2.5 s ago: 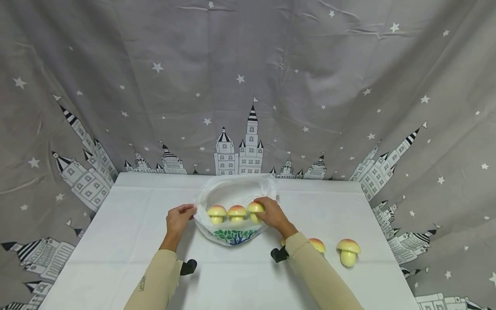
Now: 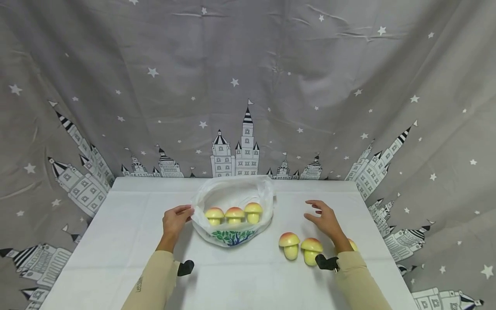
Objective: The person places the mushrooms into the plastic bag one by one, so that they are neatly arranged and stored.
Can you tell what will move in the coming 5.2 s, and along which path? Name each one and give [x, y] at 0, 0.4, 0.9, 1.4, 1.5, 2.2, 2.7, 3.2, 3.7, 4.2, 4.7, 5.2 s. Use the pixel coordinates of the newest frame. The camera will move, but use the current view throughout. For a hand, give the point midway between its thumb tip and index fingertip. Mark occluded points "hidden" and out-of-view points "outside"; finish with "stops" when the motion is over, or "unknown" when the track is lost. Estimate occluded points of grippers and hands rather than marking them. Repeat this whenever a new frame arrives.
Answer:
yellow toy mushroom with reddish cap: [353, 245] [353, 245] [353, 245] [345, 250] [346, 249] [341, 245] [336, 240] [334, 238] [331, 232] [324, 223] [313, 216] [302, 211]
right hand: [296, 207] [309, 215] [323, 225] [326, 240] [327, 241] [330, 238] [326, 233] [326, 230] [324, 224] [316, 217] [305, 210] [294, 206]

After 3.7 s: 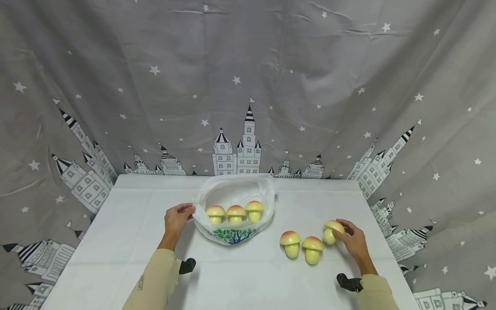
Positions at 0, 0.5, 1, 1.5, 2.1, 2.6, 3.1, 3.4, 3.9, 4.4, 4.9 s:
yellow toy mushroom with reddish cap: [332, 232] [325, 223] [314, 215] [304, 210] [285, 204] [276, 201] [271, 198] [266, 197] [256, 195] [247, 191] [236, 191]
right hand: [326, 223] [318, 216] [306, 209] [295, 205] [278, 198] [269, 197] [264, 194] [260, 193] [250, 190] [240, 186] [229, 186]

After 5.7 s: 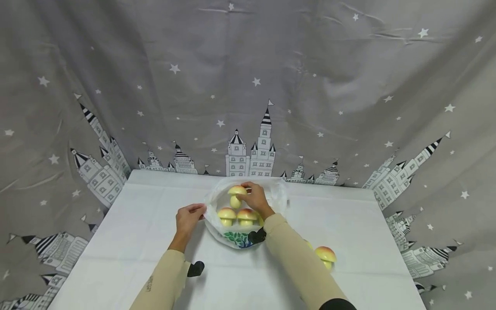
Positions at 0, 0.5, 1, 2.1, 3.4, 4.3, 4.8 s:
right hand: [230, 190] [227, 191] [223, 192] [232, 193] [286, 206] [312, 232] [313, 247]

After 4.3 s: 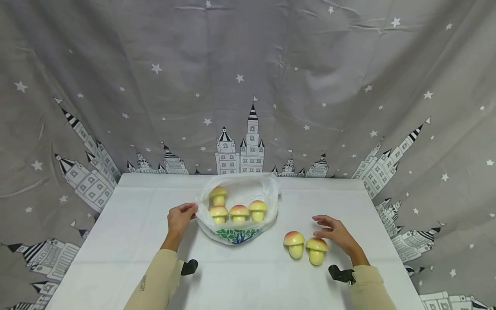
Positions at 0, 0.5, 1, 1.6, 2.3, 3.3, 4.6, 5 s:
yellow toy mushroom with reddish cap: [316, 250] [316, 249] [317, 248] [319, 246] [315, 238] [312, 225] [292, 204] [284, 198]
right hand: [303, 225] [305, 239] [305, 241] [308, 239] [308, 231] [304, 218] [285, 199] [278, 194]

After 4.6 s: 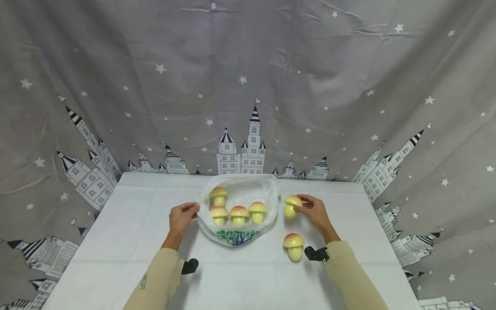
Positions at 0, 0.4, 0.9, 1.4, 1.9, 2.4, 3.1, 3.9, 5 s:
yellow toy mushroom with reddish cap: [292, 206] [284, 200] [274, 197] [264, 193] [253, 192] [245, 191] [238, 195] stops
right hand: [286, 200] [278, 196] [268, 191] [259, 187] [247, 187] [239, 186] [231, 190] [229, 193] [250, 194]

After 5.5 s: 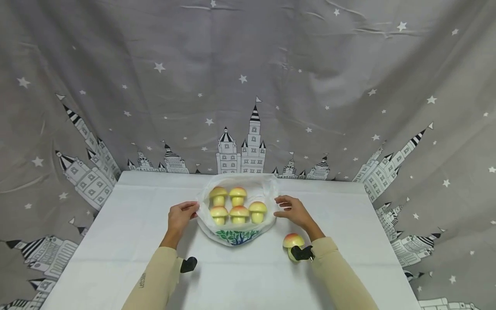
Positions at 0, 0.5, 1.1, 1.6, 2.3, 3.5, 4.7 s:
yellow toy mushroom with reddish cap: [294, 246] [294, 246] [294, 246] [294, 246] [291, 241] [290, 222] [283, 200]
right hand: [266, 206] [275, 223] [281, 237] [282, 241] [280, 235] [282, 217] [275, 195]

